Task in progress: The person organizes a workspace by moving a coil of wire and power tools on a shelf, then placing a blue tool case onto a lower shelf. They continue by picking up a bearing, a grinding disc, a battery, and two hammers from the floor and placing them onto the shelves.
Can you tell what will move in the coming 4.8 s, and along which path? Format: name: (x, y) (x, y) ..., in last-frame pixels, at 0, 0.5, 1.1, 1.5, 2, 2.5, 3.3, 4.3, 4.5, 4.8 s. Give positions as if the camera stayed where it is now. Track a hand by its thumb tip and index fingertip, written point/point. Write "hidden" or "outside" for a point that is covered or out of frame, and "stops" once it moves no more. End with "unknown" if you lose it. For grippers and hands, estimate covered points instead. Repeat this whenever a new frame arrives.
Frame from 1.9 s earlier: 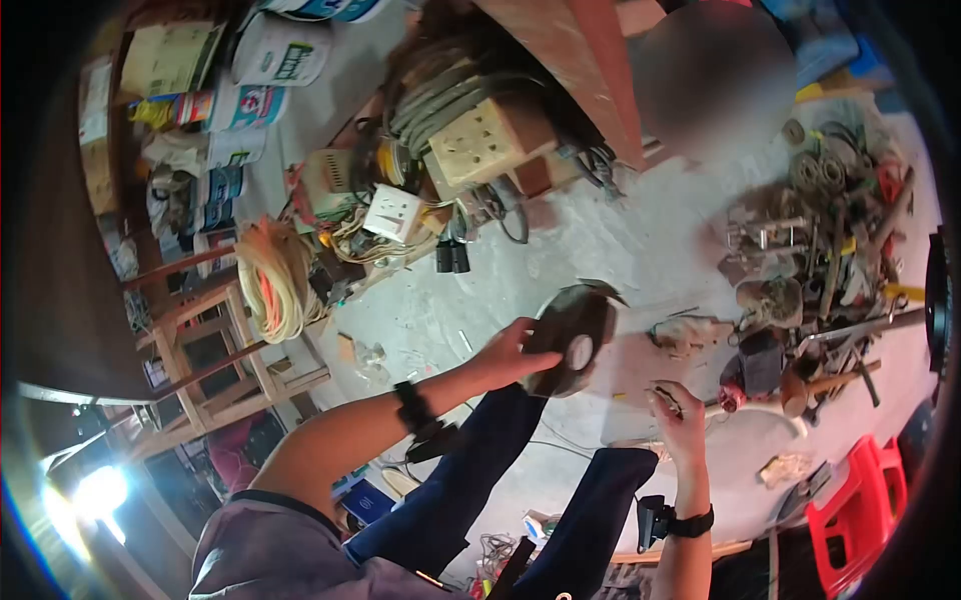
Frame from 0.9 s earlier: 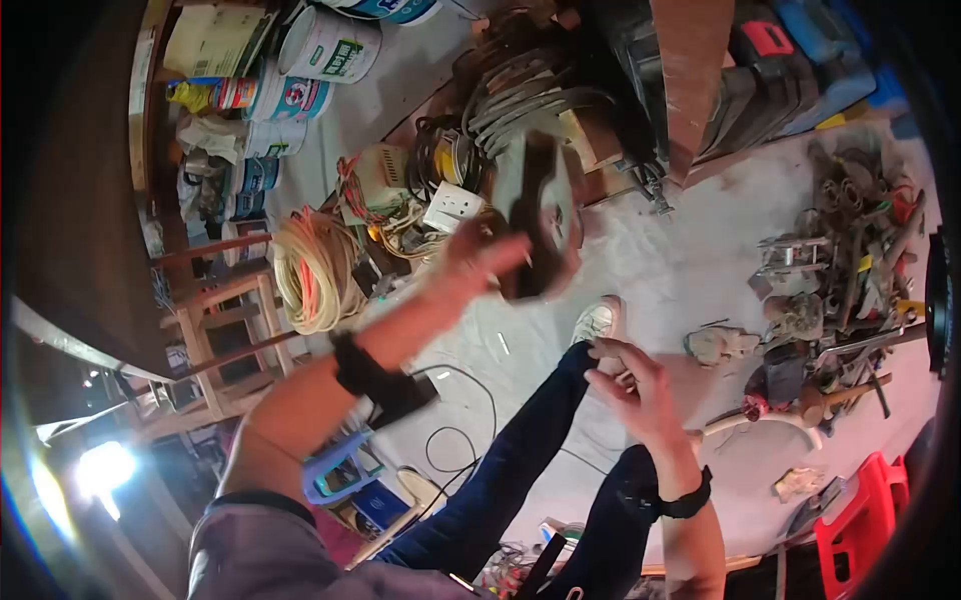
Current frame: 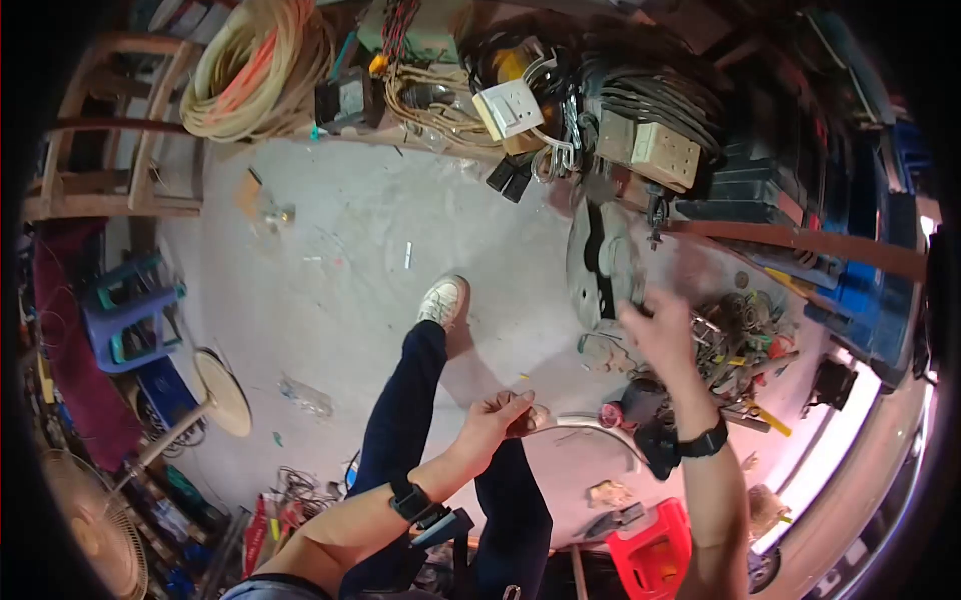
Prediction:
dark metal blade guard: (604, 262) (609, 57) hidden hidden hidden hidden hidden hidden hidden hidden
coiled black extension cord with white socket box: (518, 75) (518, 75) (518, 75) (518, 75) (517, 82) (447, 97) hidden hidden hidden hidden
left hand: (533, 396)/(534, 411) (509, 341)/(519, 351) (522, 330)/(534, 338) (516, 304)/(530, 314) (506, 303)/(520, 310) (446, 326)/(456, 323) unknown
right hand: (622, 305)/(628, 305) (627, 49)/(634, 56) (566, 11)/(579, 9) (582, 31)/(589, 25) (541, 55)/(554, 49) (485, 80)/(502, 86) unknown

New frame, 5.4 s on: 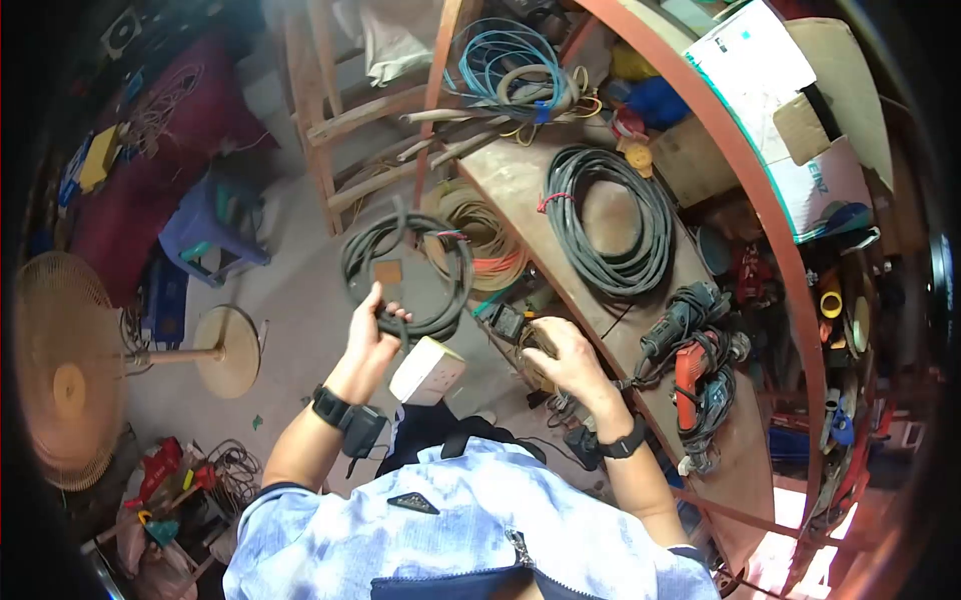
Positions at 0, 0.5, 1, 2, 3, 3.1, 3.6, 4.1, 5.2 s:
coiled black extension cord with white socket box: (408, 279) (444, 214) (423, 297) (519, 381) (518, 312) (520, 309) (510, 315) (523, 305) (523, 305)
left hand: (379, 280)/(384, 301) (416, 229)/(421, 253) (420, 292)/(422, 303) (478, 411)/(483, 411) (451, 416)/(460, 419) (449, 414)/(458, 417) (440, 411)/(448, 412) (377, 475)/(383, 473) (325, 597)/(324, 593)
right hand: (531, 354)/(541, 324) (501, 342)/(524, 302) (430, 369)/(447, 314) (516, 408)/(521, 397) (509, 323)/(515, 319) (510, 319)/(515, 315) (504, 307)/(510, 302) (566, 425)/(569, 427) (438, 486)/(442, 476)

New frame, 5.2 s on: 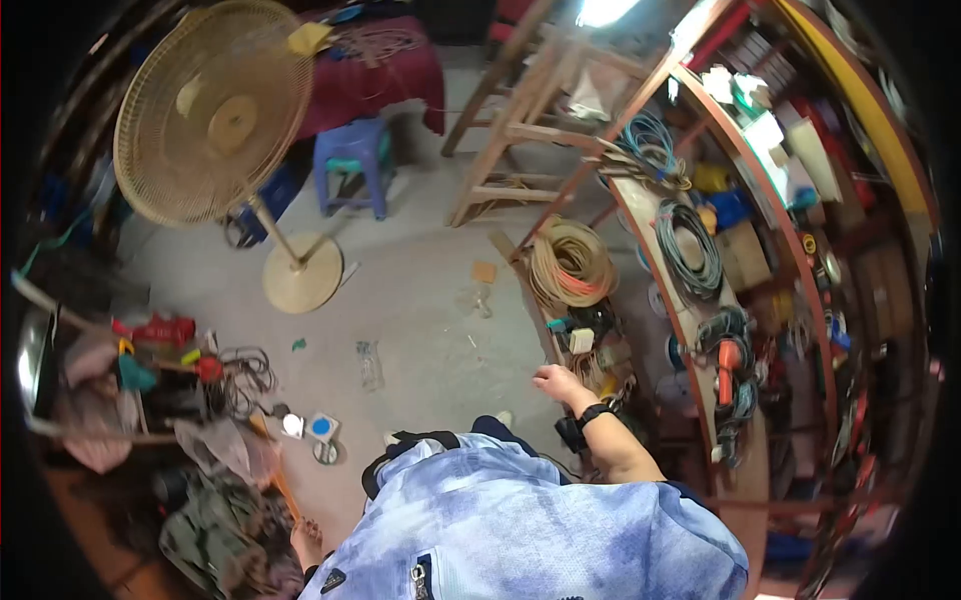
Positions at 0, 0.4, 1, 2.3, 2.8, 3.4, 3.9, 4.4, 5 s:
left hand: (303, 515)/(303, 513) (259, 399)/(259, 402) (383, 316)/(382, 316) (467, 503)/(465, 492) (544, 547)/(541, 536) (545, 536)/(539, 530) (534, 570)/(529, 562) (487, 573)/(483, 565) (412, 543)/(410, 540)
right hand: (538, 382)/(540, 379) (577, 501)/(578, 498) (449, 598)/(449, 597) outside outside outside outside outside outside

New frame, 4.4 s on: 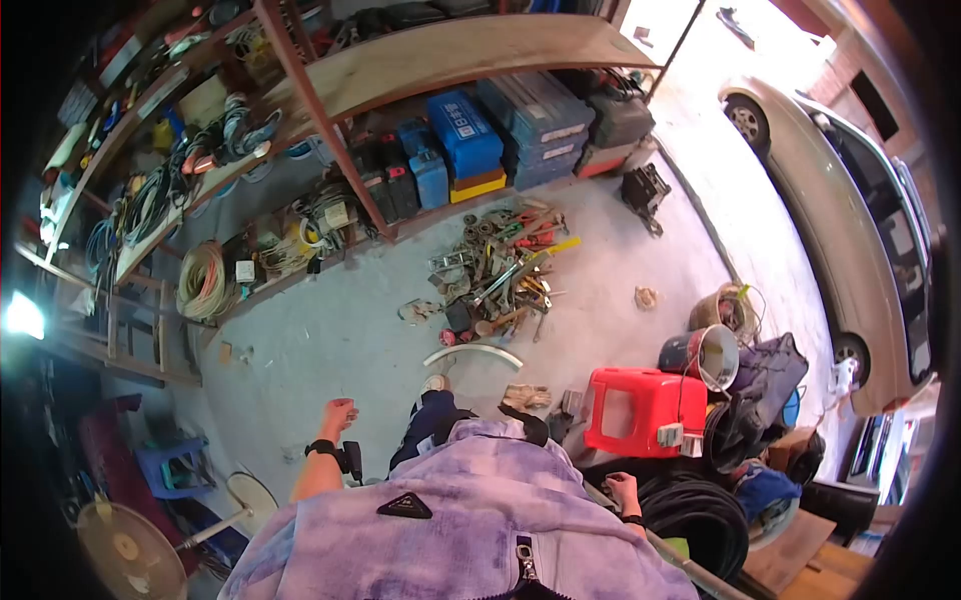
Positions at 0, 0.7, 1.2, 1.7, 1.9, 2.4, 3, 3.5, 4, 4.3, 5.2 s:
left hand: (354, 401)/(353, 402) (334, 466)/(339, 465) (340, 491)/(341, 488) (364, 490)/(370, 491) (364, 499)/(367, 496) (372, 527)/(373, 522) (337, 496)/(336, 492) (355, 487)/(357, 484) (371, 493)/(373, 490) (370, 406)/(372, 406) (429, 367)/(428, 371)
right hand: (609, 479)/(608, 475) (563, 383)/(561, 382) (580, 403)/(579, 401) (598, 411)/(597, 412) (599, 399)/(599, 402) (567, 387)/(565, 385) (561, 416)/(558, 415) (596, 439)/(595, 437) (598, 408)/(596, 408) (620, 377)/(617, 376) (651, 282)/(650, 283)

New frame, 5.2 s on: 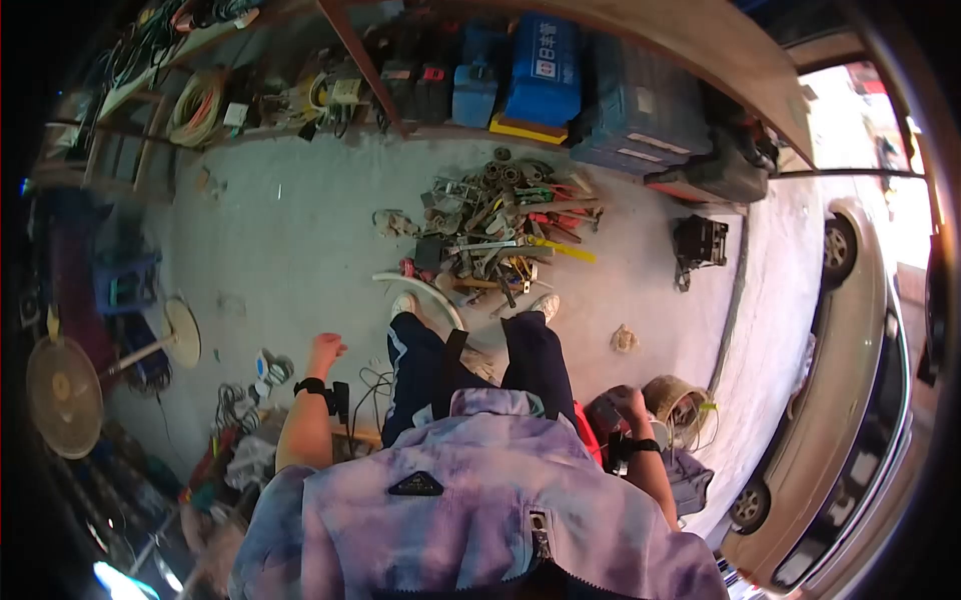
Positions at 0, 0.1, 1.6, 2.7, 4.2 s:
rusty round bearing: hidden hidden (517, 172) (506, 182) (453, 293)
left hand: (341, 337)/(342, 337) (366, 335)/(366, 334) (482, 203)/(487, 201) (493, 193)/(503, 193) (436, 281)/(455, 275)
right hand: (613, 391)/(613, 388) (626, 378)/(624, 377) (522, 186)/(519, 172) (510, 189)/(504, 172) (655, 267)/(661, 246)

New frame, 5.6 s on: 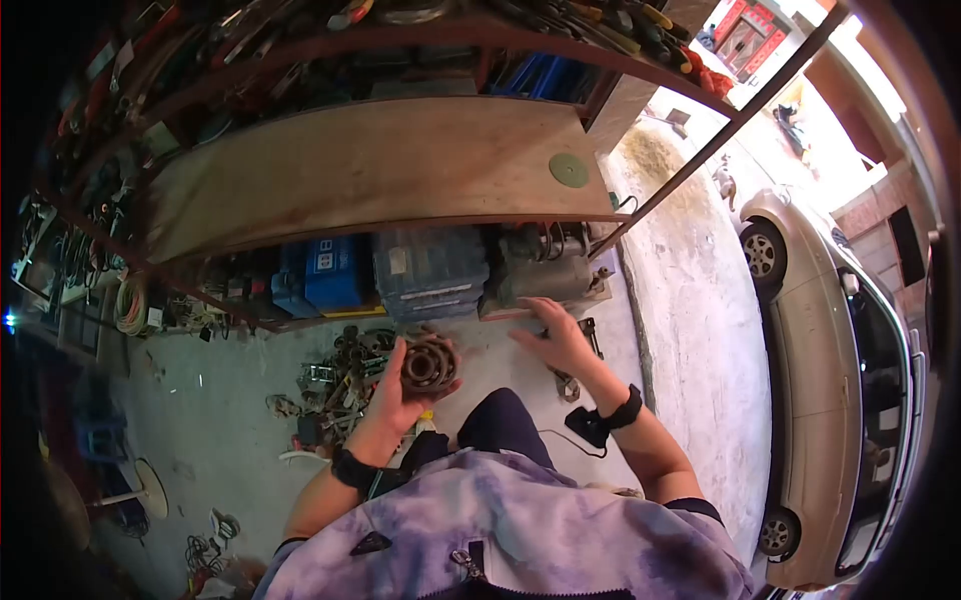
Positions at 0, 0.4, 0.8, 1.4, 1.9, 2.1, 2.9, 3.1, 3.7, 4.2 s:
rusty round bearing: (428, 364) (448, 309) (510, 267) (526, 220) (559, 186) (555, 183) hidden hidden hidden hidden
green grinding disc: (569, 169) (569, 169) (566, 172) (629, 155) (679, 194) (687, 188) (536, 278) (505, 412) (486, 588) outside
left hand: (401, 340)/(435, 340) (419, 286)/(453, 287) (483, 253)/(504, 248) (519, 202)/(523, 209) (567, 170)/(557, 181) (568, 175)/(548, 177) (516, 298)/(523, 299) (500, 441)/(495, 421) (498, 586)/(492, 581) outside
right hand: (517, 336)/(529, 298) (572, 206)/(584, 188) (573, 182)/(579, 161) (642, 178)/(652, 177) (691, 221)/(693, 215) (701, 213)/(705, 213) (564, 266)/(560, 258) (520, 343)/(520, 361) (503, 486)/(500, 497) (453, 549)/(449, 552)

